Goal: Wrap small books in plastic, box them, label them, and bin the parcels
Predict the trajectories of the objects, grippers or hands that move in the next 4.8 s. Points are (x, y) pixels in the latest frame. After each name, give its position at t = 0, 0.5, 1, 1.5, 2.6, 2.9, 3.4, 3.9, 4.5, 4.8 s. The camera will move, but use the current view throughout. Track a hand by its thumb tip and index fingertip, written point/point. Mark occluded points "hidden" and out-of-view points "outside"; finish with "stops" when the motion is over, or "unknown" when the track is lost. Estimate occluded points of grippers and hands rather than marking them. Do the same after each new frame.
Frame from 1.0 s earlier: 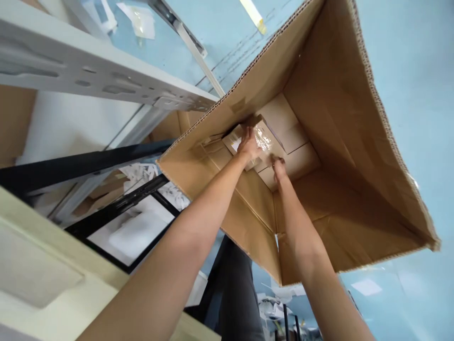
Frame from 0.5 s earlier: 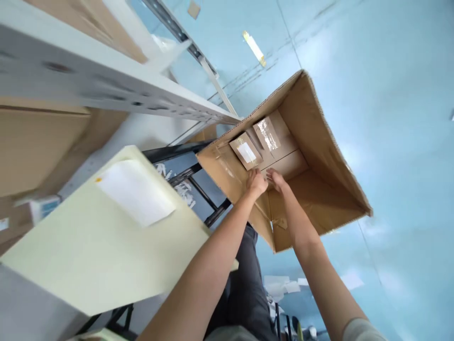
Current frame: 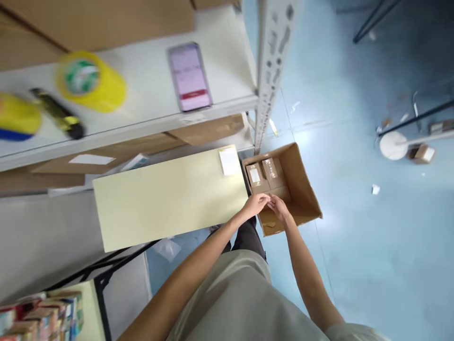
small yellow and pink book: hidden outside outside outside (17, 327) (40, 299) (75, 239) (81, 243) (7, 254) (19, 252)
left hand: (267, 200)/(271, 201) (141, 270)/(151, 260) outside outside outside/(44, 323) (0, 340)/(47, 307) (61, 273)/(83, 253) (54, 254)/(94, 231) outside/(24, 259) outside/(32, 248)
right hand: (270, 196)/(269, 195) (174, 242)/(186, 228) outside/(69, 309) outside outside/(34, 318) (42, 305)/(71, 281) (62, 266)/(87, 240) (38, 261)/(98, 252) outside/(30, 251) outside/(42, 253)

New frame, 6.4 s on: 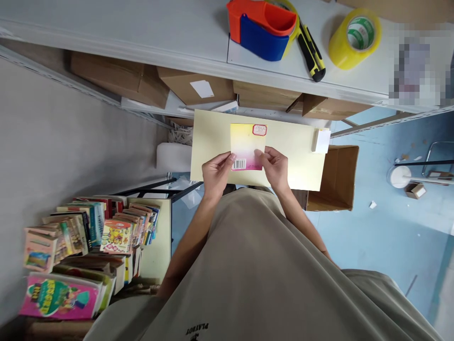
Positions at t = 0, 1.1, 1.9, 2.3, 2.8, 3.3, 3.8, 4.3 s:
small yellow and pink book: (248, 147) (246, 150) (245, 150) (216, 153) (230, 150) (239, 161) (257, 159) (258, 155)
left hand: (236, 153)/(234, 152) (236, 157)/(237, 156) (234, 158)/(233, 154) (224, 150)/(228, 148) (225, 155)/(222, 152) (226, 162)/(218, 164) (246, 159)/(242, 162) (250, 164)/(243, 155)
right hand: (257, 149)/(255, 151) (253, 149)/(248, 151) (248, 154)/(246, 150) (227, 173)/(224, 171) (243, 160)/(241, 159) (251, 158)/(250, 156) (264, 156)/(263, 161) (264, 163)/(259, 159)

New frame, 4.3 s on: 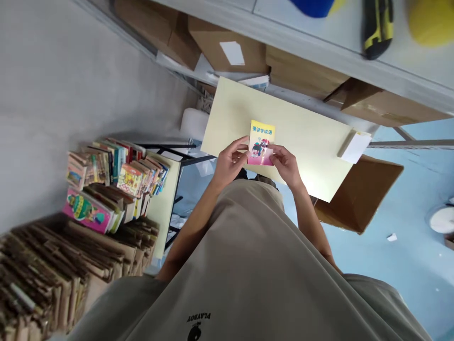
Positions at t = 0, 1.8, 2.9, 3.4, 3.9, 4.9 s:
small yellow and pink book: (261, 143) (235, 108) stops
translucent white plastic wrap sheet: hidden (213, 115) (222, 120) (227, 123) (206, 117) (111, 93)
right hand: (268, 155)/(266, 148) (218, 126)/(218, 124) (227, 133)/(229, 133) (228, 137)/(229, 138) (209, 130)/(214, 127) (93, 55)/(116, 55)

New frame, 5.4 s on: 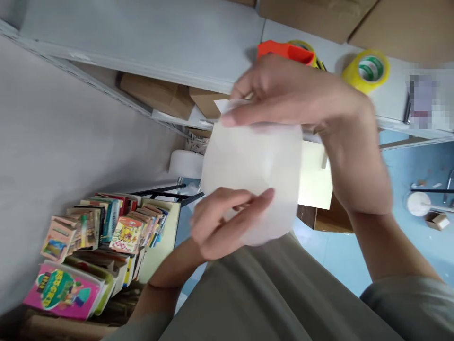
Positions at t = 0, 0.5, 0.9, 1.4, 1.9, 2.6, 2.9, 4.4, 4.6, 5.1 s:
small yellow and pink book: (232, 144) (232, 144) (232, 144) (232, 144) (232, 144) (231, 145) hidden (302, 177) (302, 177) (296, 178)
translucent white plastic wrap sheet: (252, 175) (283, 173) (273, 176) (260, 174) (264, 172) (262, 175) (262, 175) (271, 173) (273, 174) (264, 172)
left hand: (252, 204)/(266, 187) (313, 193)/(322, 192) (257, 177)/(255, 171) (205, 169)/(205, 170) (207, 167)/(208, 168) (230, 155)/(224, 149) unknown
right hand: (218, 123)/(262, 125) (323, 170)/(326, 173) (313, 178)/(312, 180) (313, 178)/(312, 180) (326, 179)/(327, 181) (284, 185)/(294, 178) (284, 185)/(292, 180) (313, 182)/(312, 183) (314, 182)/(313, 183) (291, 182)/(289, 177)

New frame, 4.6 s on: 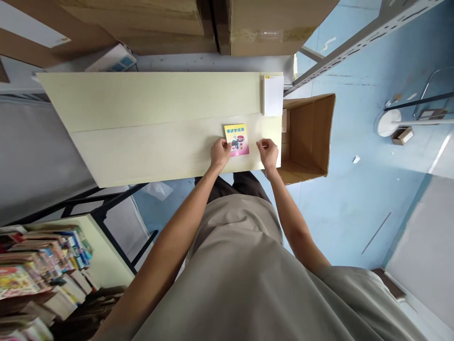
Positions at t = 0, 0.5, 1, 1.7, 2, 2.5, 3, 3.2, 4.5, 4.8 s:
small yellow and pink book: (236, 139) (229, 142) (227, 141) (227, 142) (229, 140) (225, 141) (214, 146) (213, 145) (207, 147) (207, 147)
translucent white plastic wrap sheet: (177, 152) (167, 150) (161, 151) (161, 152) (162, 152) (154, 152) (147, 151) (148, 153) (129, 173) (129, 173)
left hand: (230, 144)/(229, 145) (222, 146)/(223, 146) (218, 143)/(220, 146) (213, 142)/(216, 143) (235, 151)/(226, 143) (229, 156)/(228, 146) (211, 160)/(215, 155) (212, 160)/(217, 158) outside (163, 122)/(167, 114)
right hand: (256, 141)/(257, 141) (227, 148)/(224, 142) (220, 148)/(218, 143) (229, 136)/(235, 142) (233, 137)/(237, 143) (225, 141)/(220, 142) (212, 129)/(209, 124) (209, 122)/(210, 123) unknown

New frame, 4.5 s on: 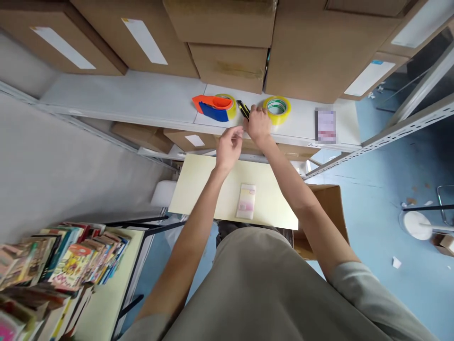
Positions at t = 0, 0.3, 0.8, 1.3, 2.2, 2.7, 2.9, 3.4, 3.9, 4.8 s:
yellow and black utility knife: (244, 111) (251, 122) (254, 199) (245, 193) (243, 194) (242, 201) (241, 207) (241, 216) (239, 216) (246, 224)
left hand: (238, 139)/(244, 131) (233, 179)/(236, 176) (240, 207)/(242, 204) (235, 196)/(241, 190) (233, 194)/(241, 189) (233, 196)/(241, 189) (236, 196)/(242, 188) (239, 203)/(242, 188) (245, 199)/(242, 186) (238, 199)/(244, 193)
right hand: (242, 113)/(246, 107) (250, 131)/(253, 124) (252, 205)/(254, 202) (245, 197)/(246, 188) (244, 199)/(245, 188) (243, 206)/(243, 196) (243, 214)/(243, 203) (244, 223)/(242, 214) (243, 221)/(242, 211) (250, 225)/(247, 220)

